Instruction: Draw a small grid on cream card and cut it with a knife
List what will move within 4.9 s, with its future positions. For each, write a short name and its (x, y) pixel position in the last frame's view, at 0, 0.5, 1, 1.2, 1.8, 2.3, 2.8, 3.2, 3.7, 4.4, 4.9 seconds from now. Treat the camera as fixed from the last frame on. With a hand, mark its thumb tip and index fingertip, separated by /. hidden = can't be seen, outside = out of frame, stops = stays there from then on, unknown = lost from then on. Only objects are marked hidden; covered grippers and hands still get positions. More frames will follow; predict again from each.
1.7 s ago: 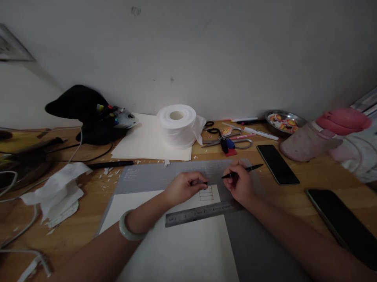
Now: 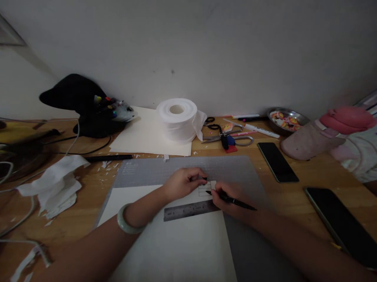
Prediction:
black pen: (232, 201) (226, 210) (220, 211) (220, 211) (220, 210) (224, 204) (225, 201) (227, 194) (227, 195) (228, 176) (228, 177)
right hand: (214, 195)/(218, 200) (212, 199)/(213, 201) (210, 198)/(213, 207) (212, 201)/(214, 208) (213, 200)/(215, 207) (212, 195)/(215, 200) (213, 194)/(217, 199) (213, 189)/(218, 192) (213, 191)/(217, 194) (214, 175)/(218, 181) (213, 176)/(217, 182)

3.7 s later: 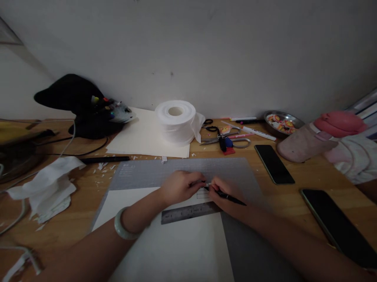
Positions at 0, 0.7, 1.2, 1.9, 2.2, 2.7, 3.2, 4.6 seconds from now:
black pen: (225, 196) (226, 177) (226, 177) (226, 204) (215, 213) (211, 214) (213, 213) (197, 155)
right hand: (210, 192)/(215, 195) (212, 176)/(216, 182) (211, 177)/(215, 183) (210, 193)/(212, 198) (205, 199)/(206, 205) (203, 198)/(203, 203) (209, 200)/(208, 209) (190, 162)/(198, 168)

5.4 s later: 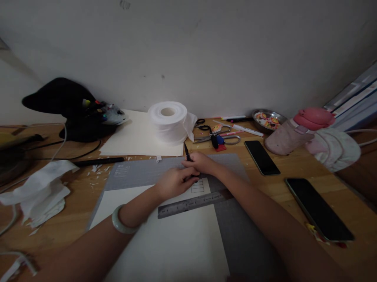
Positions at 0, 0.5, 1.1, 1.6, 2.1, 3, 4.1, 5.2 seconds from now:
black pen: (187, 154) (190, 155) (192, 153) (192, 153) (193, 153) (193, 153) (196, 153) (203, 150)
right hand: (182, 163)/(191, 167) (185, 162)/(192, 166) (186, 161)/(193, 166) (187, 160)/(192, 165) (188, 160)/(193, 164) (187, 161)/(194, 164) (190, 156)/(195, 160) (197, 144)/(200, 151)

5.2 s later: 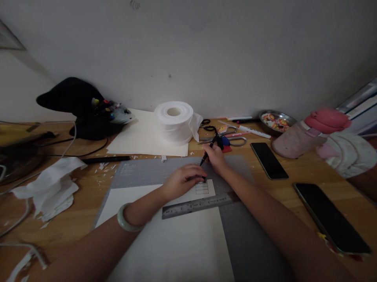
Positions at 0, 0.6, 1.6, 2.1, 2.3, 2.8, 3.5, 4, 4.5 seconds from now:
black pen: (208, 151) (208, 151) (209, 151) (208, 151) (208, 151) (208, 150) (235, 181) (224, 205) (217, 203)
right hand: (203, 145)/(205, 152) (202, 144)/(205, 151) (203, 143)/(205, 151) (203, 143)/(205, 151) (202, 143)/(204, 151) (202, 143)/(205, 151) (229, 174)/(222, 181) (209, 197)/(217, 204) (205, 194)/(213, 201)

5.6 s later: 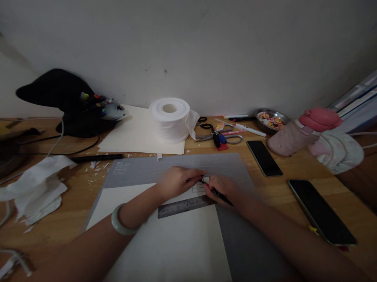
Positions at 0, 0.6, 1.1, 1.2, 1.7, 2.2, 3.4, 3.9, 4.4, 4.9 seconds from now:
black pen: (217, 193) (221, 184) (220, 186) (220, 185) (223, 171) (221, 169) (223, 192) (211, 202) (209, 202) (229, 155)
right hand: (206, 188)/(212, 194) (209, 179)/(215, 185) (208, 182)/(214, 188) (208, 182)/(214, 188) (214, 166)/(220, 172) (210, 166)/(217, 170) (210, 185)/(216, 192) (202, 194)/(205, 198) (202, 193)/(202, 199) (220, 150)/(224, 157)

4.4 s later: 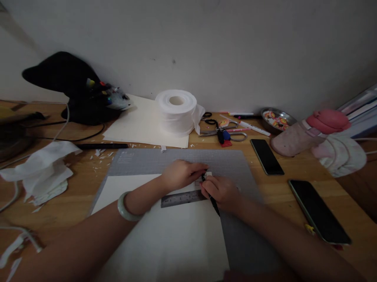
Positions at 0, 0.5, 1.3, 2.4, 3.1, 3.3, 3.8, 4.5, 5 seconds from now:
black pen: (211, 196) (234, 151) (199, 146) (198, 147) (204, 146) (206, 144) (207, 144) (207, 144) hidden
left hand: (202, 172)/(207, 168) (202, 172)/(207, 168) (203, 172)/(207, 168) (202, 172)/(206, 168) (203, 171)/(207, 168) (201, 164)/(204, 161) (203, 171)/(209, 169) stops
right hand: (205, 186)/(205, 192) (225, 145)/(229, 153) (190, 146)/(197, 155) (189, 147)/(196, 156) (195, 141)/(200, 152) (198, 137)/(201, 148) (200, 135)/(202, 146) (200, 135)/(202, 146) unknown

